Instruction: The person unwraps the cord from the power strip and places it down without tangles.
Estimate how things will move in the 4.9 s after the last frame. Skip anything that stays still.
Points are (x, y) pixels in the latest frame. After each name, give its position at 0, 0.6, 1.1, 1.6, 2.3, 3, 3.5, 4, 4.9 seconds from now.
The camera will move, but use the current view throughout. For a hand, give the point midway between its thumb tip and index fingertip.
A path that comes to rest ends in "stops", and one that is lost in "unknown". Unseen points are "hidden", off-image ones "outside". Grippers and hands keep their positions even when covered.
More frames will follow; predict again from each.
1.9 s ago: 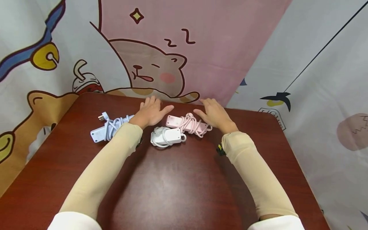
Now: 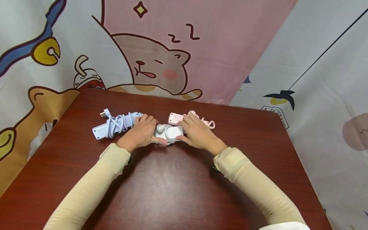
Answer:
white power strip with cord: (168, 134) (169, 133) (168, 134) (168, 134) (168, 135) (167, 135) (166, 135) (169, 130) (183, 113)
left hand: (166, 135) (163, 139) (162, 141) (160, 140) (161, 138) (160, 137) (159, 136) (161, 132) (176, 113)
right hand: (181, 132) (181, 135) (180, 133) (180, 134) (181, 135) (180, 136) (180, 138) (183, 133) (198, 116)

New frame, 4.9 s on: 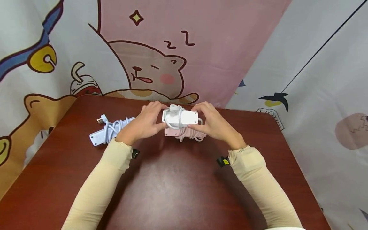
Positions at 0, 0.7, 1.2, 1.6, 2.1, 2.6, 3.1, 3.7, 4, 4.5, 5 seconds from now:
white power strip with cord: (180, 117) (190, 106) (194, 103) (196, 105) stops
left hand: (173, 117) (183, 106) (186, 103) (188, 104) (185, 100) (187, 105) (185, 104) (187, 103) (188, 103) (190, 104) (190, 105)
right hand: (195, 120) (205, 107) (209, 105) (211, 107) (212, 108) (210, 109) (210, 108) (210, 107) (210, 106) (202, 105) (198, 106)

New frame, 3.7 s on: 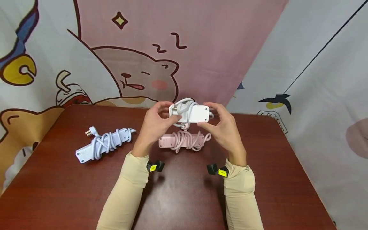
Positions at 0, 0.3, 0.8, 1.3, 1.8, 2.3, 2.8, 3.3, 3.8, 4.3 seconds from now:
left hand: (181, 111) (181, 111) (183, 113) (184, 113) (182, 112) (181, 112) (180, 112) (181, 112) (183, 115) (186, 117)
right hand: (205, 115) (205, 114) (196, 115) (192, 116) (197, 112) (212, 107) (210, 108) (198, 114) (196, 116) (198, 118)

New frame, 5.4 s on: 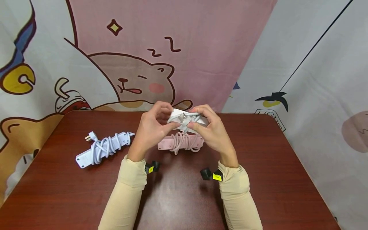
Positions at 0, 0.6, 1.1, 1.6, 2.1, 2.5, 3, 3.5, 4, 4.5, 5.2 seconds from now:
white power strip with cord: (187, 119) (187, 120) (187, 120) (190, 119) (191, 119) (190, 117) (188, 119) (187, 119) (186, 119) (187, 121) (190, 132)
right hand: (192, 120) (191, 120) (192, 120) (194, 120) (194, 120) (194, 119) (195, 119) (193, 121) (192, 119) (189, 124) (200, 114)

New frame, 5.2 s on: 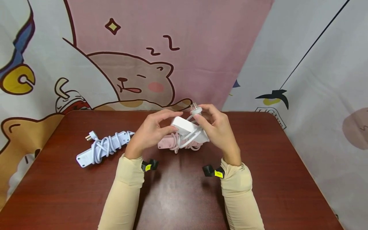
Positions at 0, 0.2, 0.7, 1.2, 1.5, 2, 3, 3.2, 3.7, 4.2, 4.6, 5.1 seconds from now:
white power strip with cord: (189, 131) (190, 132) (189, 130) (183, 119) (177, 112) (174, 111) (173, 113) (174, 116) (175, 120) (174, 119) (172, 116) (166, 106)
left hand: (184, 122) (185, 126) (181, 125) (173, 116) (168, 111) (164, 110) (164, 111) (165, 113) (166, 116) (165, 115) (162, 111) (156, 104)
right hand: (199, 113) (203, 112) (210, 111) (216, 109) (217, 110) (216, 115) (227, 111) (233, 107) (236, 104) (234, 109) (231, 114) (229, 122)

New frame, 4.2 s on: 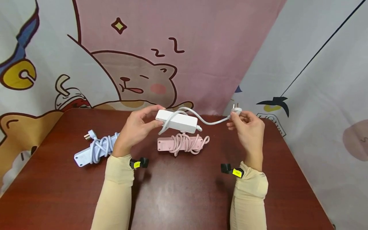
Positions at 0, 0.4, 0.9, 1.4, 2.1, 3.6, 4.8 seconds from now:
white power strip with cord: (177, 121) (174, 118) (169, 108) (168, 107) (170, 110) (163, 118) (153, 119)
left hand: (168, 116) (165, 113) (159, 105) (158, 105) (161, 107) (160, 115) (150, 119)
right hand: (237, 114) (234, 118) (231, 126) (231, 126) (250, 115) (304, 117) (314, 125)

